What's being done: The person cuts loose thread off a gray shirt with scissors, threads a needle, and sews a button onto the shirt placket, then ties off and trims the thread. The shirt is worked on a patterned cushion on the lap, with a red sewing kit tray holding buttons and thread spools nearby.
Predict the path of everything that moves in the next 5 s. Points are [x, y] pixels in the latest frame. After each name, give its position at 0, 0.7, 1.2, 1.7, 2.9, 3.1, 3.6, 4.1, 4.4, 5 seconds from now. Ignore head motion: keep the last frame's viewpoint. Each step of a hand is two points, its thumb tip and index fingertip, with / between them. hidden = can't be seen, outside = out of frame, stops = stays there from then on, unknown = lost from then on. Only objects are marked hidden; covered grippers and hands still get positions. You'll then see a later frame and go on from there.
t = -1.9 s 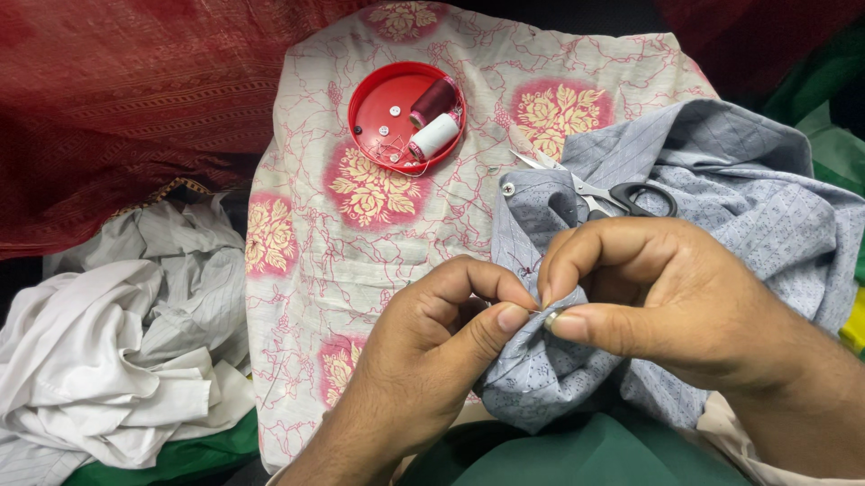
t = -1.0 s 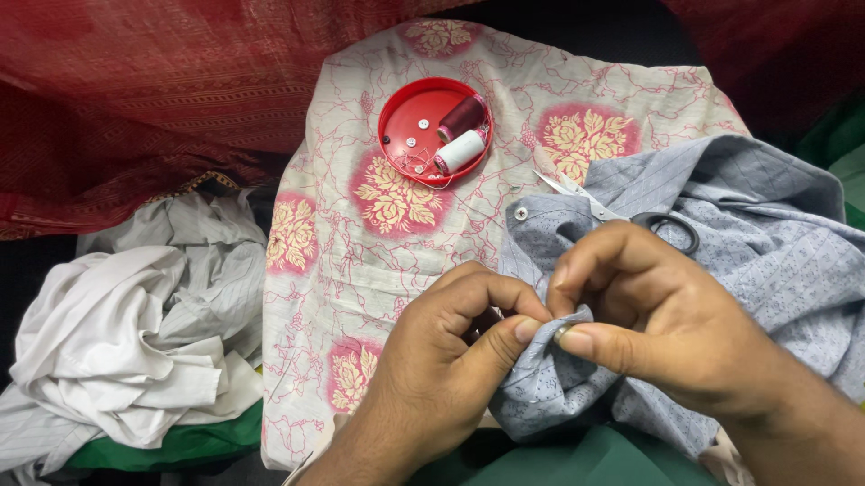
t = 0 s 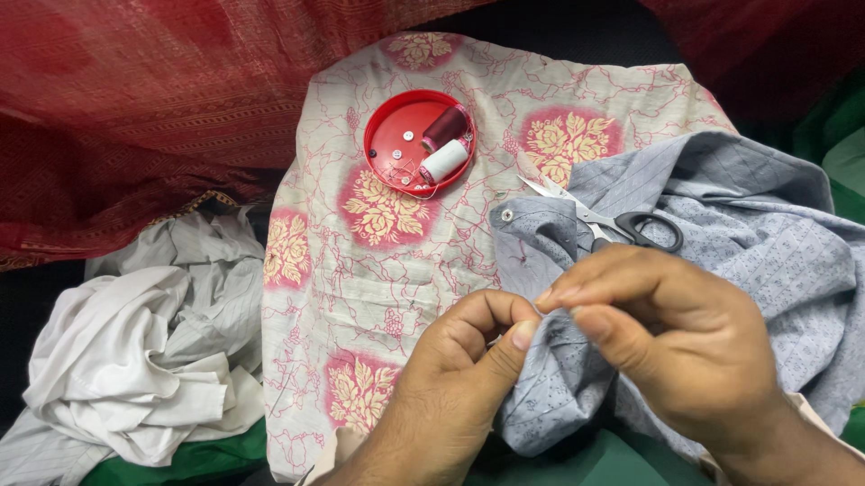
gray patterned shirt: [710, 257] [686, 268] [691, 270] [704, 265] [704, 267] [701, 268] [709, 250] stops
left hand: [530, 325]/[539, 330] [523, 320]/[543, 324] [547, 337]/[562, 349] [557, 341]/[570, 346] [544, 343]/[564, 354] [544, 345]/[558, 349] [559, 353]/[565, 366] [563, 358]/[575, 353] [551, 347]/[576, 338] [537, 334]/[553, 336]
right hand: [586, 324]/[572, 307] [548, 243]/[537, 222] [537, 261]/[527, 239] [544, 261]/[532, 248] [543, 266]/[536, 254] [546, 257]/[536, 243] [516, 280]/[511, 277] [509, 277]/[504, 273] [521, 273]/[525, 265] [515, 267]/[522, 258]

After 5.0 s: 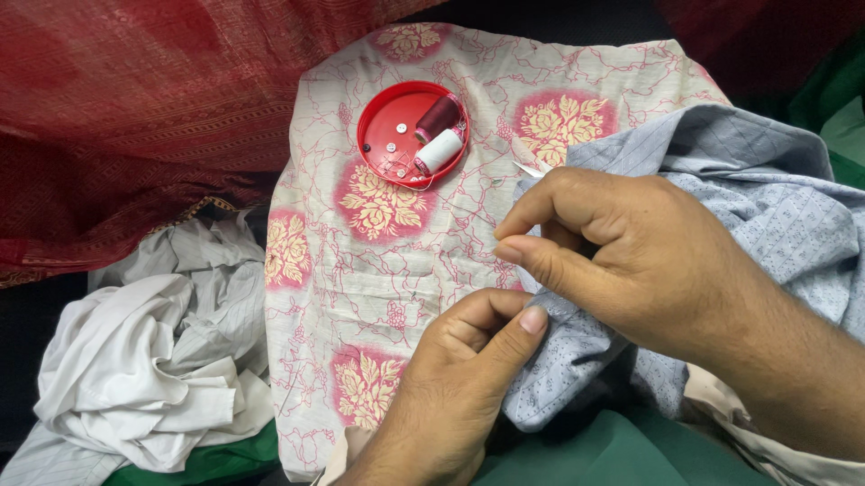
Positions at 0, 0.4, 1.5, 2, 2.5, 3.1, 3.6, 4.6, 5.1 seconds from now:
gray patterned shirt: [710, 223] [714, 227] [683, 247] [684, 249] [690, 249] [701, 228] [696, 232] [701, 242] [694, 242]
pearly four-hole button: hidden hidden [549, 236] [536, 288] [537, 294] [514, 290] hidden hidden [500, 302]
left hand: [538, 319]/[554, 321] [531, 312]/[538, 317] [519, 322]/[518, 292] [526, 324]/[521, 306] [527, 324]/[519, 309] [516, 319]/[495, 288] [503, 304]/[513, 289] [508, 309]/[499, 287] [517, 314]/[499, 289]
right hand: [512, 252]/[519, 243] [513, 255]/[520, 246] [567, 262]/[573, 227] [555, 317]/[583, 195] [552, 324]/[572, 194] [532, 325]/[520, 291] [530, 316]/[513, 303] [513, 310]/[507, 291] [517, 307]/[520, 291]

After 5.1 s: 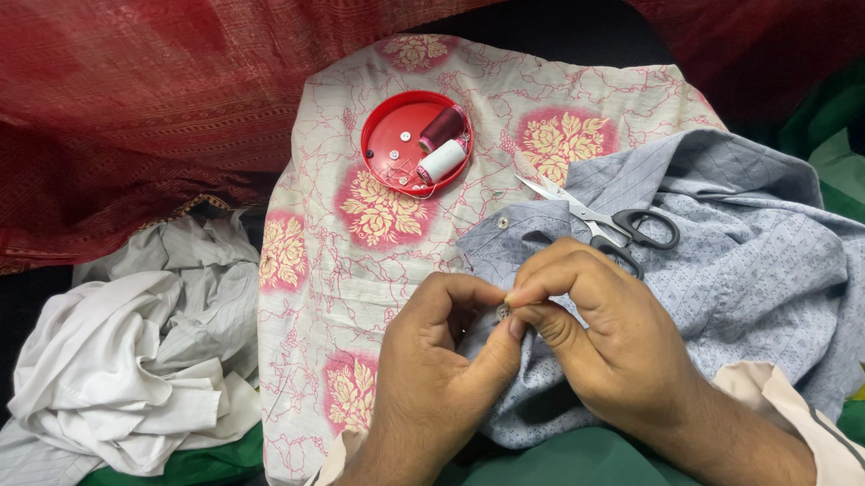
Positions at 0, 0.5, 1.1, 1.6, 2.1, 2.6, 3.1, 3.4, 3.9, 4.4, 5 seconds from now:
gray patterned shirt: [696, 263] [695, 269] [710, 258] [650, 288] [676, 284] [645, 287] [647, 289] [678, 233] [695, 237] [688, 236] [690, 261]
pearly four-hole button: [503, 312] [509, 306] [491, 309] [484, 317] hidden hidden hidden [514, 325] [522, 337] [518, 341] [513, 340]
threaded sewing needle: hidden [513, 295] [598, 240] [635, 210] [643, 213] [651, 215] [659, 218] [652, 289] [619, 326] [593, 287] [532, 338]
left hand: [519, 325]/[502, 299] [521, 324]/[498, 301] [508, 324]/[498, 301] [497, 332]/[487, 313] [491, 327]/[481, 313] [485, 317]/[474, 298] [492, 331]/[502, 304] [519, 361]/[525, 307] [528, 374]/[524, 321] [522, 369]/[514, 317] [527, 373]/[515, 315]
right hand: [520, 317]/[524, 302] [532, 295]/[522, 282] [614, 245]/[585, 241] [649, 205]/[649, 190] [594, 249]/[605, 236] [619, 241]/[630, 223] [680, 214]/[654, 200] [656, 305]/[625, 257] [643, 341]/[617, 316] [606, 312]/[584, 257] [562, 358]/[550, 329]

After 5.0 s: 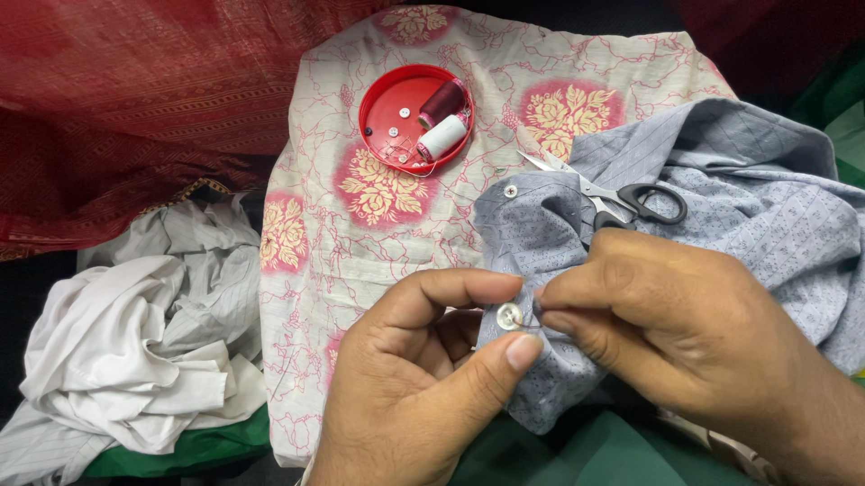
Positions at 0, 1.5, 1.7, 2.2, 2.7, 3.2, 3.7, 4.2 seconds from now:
pearly four-hole button: [510, 317] [543, 315] [532, 310] [534, 322] [531, 324] [537, 334] [537, 322] [530, 321]
threaded sewing needle: [530, 316] [547, 306] [543, 309] [541, 319] stops
left hand: [525, 351]/[512, 292] [534, 361]/[535, 297] [535, 350]/[522, 297] [535, 350]/[532, 302] [532, 350]/[531, 304] [562, 361]/[539, 313] [531, 340]/[538, 298] [547, 349]/[530, 305]
right hand: [561, 336]/[548, 306] [571, 326]/[567, 304] [564, 323]/[566, 299] [562, 334]/[558, 317] [564, 331]/[566, 304] [568, 329]/[568, 310] [575, 324]/[575, 308] [574, 334]/[572, 310]

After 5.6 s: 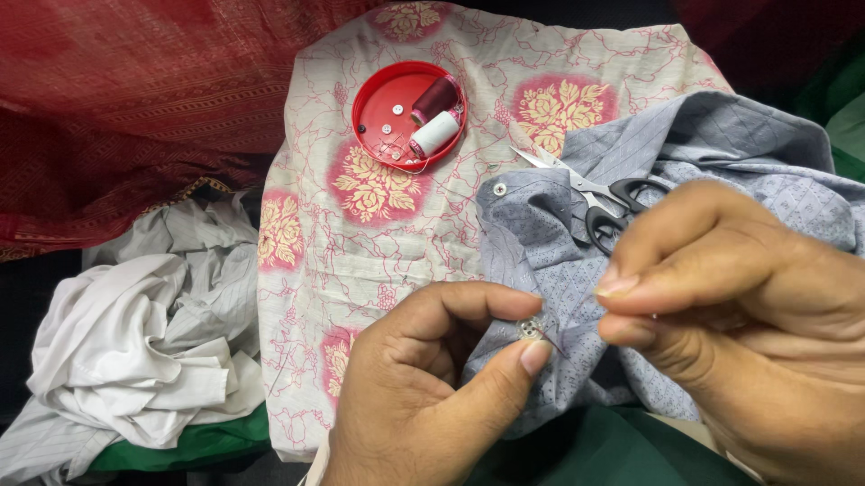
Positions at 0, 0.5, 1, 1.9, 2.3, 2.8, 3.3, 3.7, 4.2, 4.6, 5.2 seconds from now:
gray patterned shirt: [683, 209] [696, 203] [699, 224] [703, 232] [706, 228] [705, 229] stops
pearly four-hole button: [532, 328] [537, 329] [541, 330] hidden hidden hidden [501, 324] [504, 319] [507, 314] [510, 309] [502, 301]
threaded sewing needle: [547, 339] [552, 340] hidden hidden hidden hidden hidden [485, 336] [409, 291] [311, 238] [422, 280]
left hand: [538, 362]/[532, 311] [541, 365]/[534, 312] [548, 360]/[539, 317] [504, 325]/[501, 288] [536, 382]/[536, 345] [511, 370]/[519, 340] [467, 330]/[495, 302] [481, 349]/[494, 327] [415, 292]/[423, 287] [300, 233]/[320, 235] [418, 275]/[410, 225]
right hand: [610, 328]/[622, 304] [600, 351]/[589, 326] [580, 358]/[568, 321] [533, 334]/[504, 297] [528, 395]/[469, 287] [525, 364]/[498, 316] [517, 335]/[511, 302] [504, 363]/[516, 339] [522, 344]/[527, 325] [524, 306]/[531, 303] [519, 297]/[526, 289]

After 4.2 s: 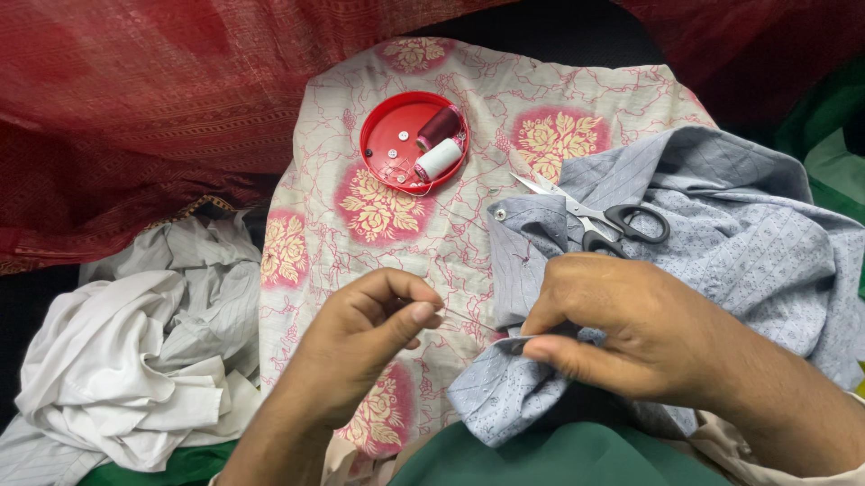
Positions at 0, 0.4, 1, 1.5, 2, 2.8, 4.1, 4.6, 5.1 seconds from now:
pearly four-hole button: [517, 331] [520, 327] [512, 320] [504, 322] [512, 314] [529, 321] [539, 334] [549, 355] [548, 348]
threaded sewing needle: [422, 308] [333, 254] [433, 298] [481, 313] [483, 308] [496, 327] hidden hidden hidden
left hand: [427, 309]/[434, 304] [322, 249]/[343, 252] [430, 292]/[423, 244] [474, 321]/[455, 340] [475, 317]/[454, 340] [484, 335]/[466, 358] [507, 339]/[515, 305] [521, 352]/[531, 348] [525, 351]/[535, 349]
right hand: [533, 360]/[538, 342] [534, 324]/[539, 321] [529, 316]/[535, 308] [522, 324]/[524, 317] [537, 293]/[528, 308] [547, 329]/[538, 319] [566, 340]/[555, 295] [564, 354]/[538, 306] [567, 346]/[554, 303]

